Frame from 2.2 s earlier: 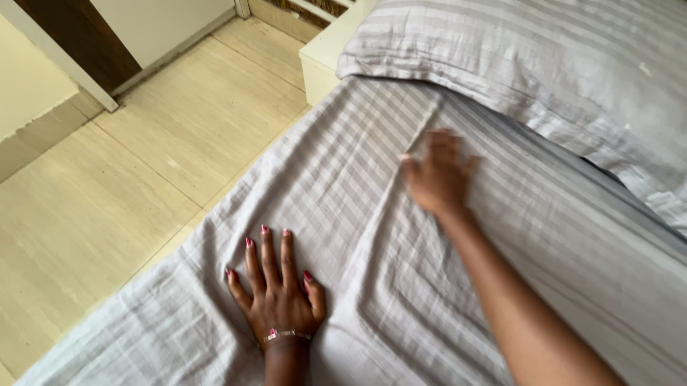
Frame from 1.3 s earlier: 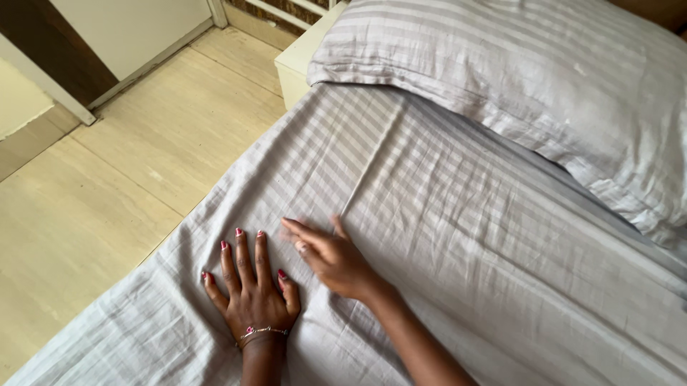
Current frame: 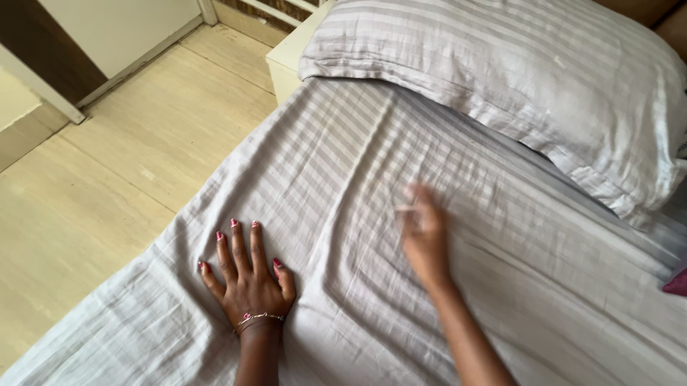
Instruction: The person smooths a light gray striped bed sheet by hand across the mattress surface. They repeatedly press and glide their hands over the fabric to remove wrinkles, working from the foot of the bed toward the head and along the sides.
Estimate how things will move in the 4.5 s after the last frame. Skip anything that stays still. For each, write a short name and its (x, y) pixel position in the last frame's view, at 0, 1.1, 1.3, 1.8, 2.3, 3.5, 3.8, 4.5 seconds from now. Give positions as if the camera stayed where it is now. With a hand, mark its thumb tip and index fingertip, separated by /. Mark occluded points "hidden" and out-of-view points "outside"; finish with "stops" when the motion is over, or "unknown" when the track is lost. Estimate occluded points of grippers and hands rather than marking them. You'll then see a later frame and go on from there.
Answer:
light gray striped bed sheet: (381, 263) (388, 261) (383, 263) (366, 275) (333, 287) (330, 282) (319, 290) (329, 286)
left hand: (276, 264)/(254, 223) (276, 263)/(251, 225) (247, 280)/(227, 243) (144, 312)/(110, 279) (132, 326)/(98, 291) stops
right hand: (401, 208)/(402, 183) (311, 295)/(332, 256) (317, 290)/(334, 251) (318, 277)/(333, 240) (226, 242)/(223, 215) (192, 229)/(223, 190) (199, 204)/(233, 175) (226, 273)/(256, 238)

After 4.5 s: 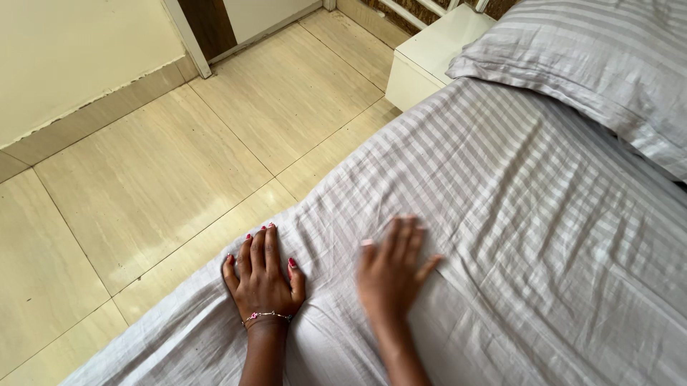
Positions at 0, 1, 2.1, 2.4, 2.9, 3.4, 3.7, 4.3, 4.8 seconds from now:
light gray striped bed sheet: (472, 273) (476, 279) (471, 285) (470, 285) (464, 284) (459, 281) (471, 272) (468, 269) (461, 273)
left hand: (289, 262)/(267, 226) (293, 258)/(272, 223) (247, 265)/(214, 220) (274, 383)/(292, 343) outside/(285, 328) (284, 353)/(276, 290) (190, 328)/(192, 283) (130, 317)/(85, 283) (329, 331)/(323, 282)
right hand: (372, 237)/(402, 213) (365, 281)/(373, 251) (370, 284)/(377, 253) (371, 285)/(376, 253) (366, 285)/(373, 254) (363, 286)/(370, 254) (370, 279)/(375, 249) (366, 278)/(373, 247) (359, 280)/(366, 249)

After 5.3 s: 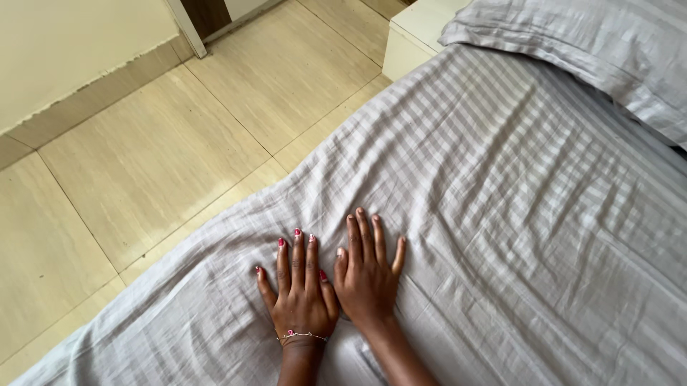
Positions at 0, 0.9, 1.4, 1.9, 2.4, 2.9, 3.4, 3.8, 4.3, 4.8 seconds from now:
light gray striped bed sheet: (456, 241) (444, 244) (434, 238) (493, 264) (505, 267) (511, 272) (495, 263) (494, 261) stops
left hand: (321, 277)/(309, 236) (309, 272)/(298, 229) (288, 256)/(282, 216) (452, 238)/(400, 219) (449, 222)/(396, 206) (520, 216)/(474, 187) (631, 244)/(594, 200) (517, 240)/(480, 206) (536, 266)/(504, 226) (530, 269)/(510, 232)
right hand: (342, 250)/(355, 216) (520, 228)/(533, 193) (641, 245)/(662, 215) (621, 239)/(643, 210) (619, 246)/(639, 217) (618, 249)/(640, 221) (623, 233)/(632, 231) (647, 230)/(657, 232) (671, 222)/(686, 225) (598, 256)/(619, 221)

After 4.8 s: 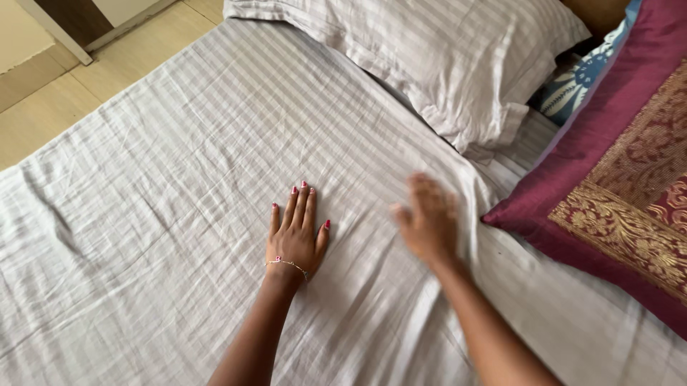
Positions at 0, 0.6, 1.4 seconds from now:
left hand: (325, 222)/(308, 190) (322, 220)/(308, 186) (326, 210)/(308, 175)
right hand: (394, 204)/(413, 170) (433, 228)/(458, 198) (538, 254)/(553, 256)

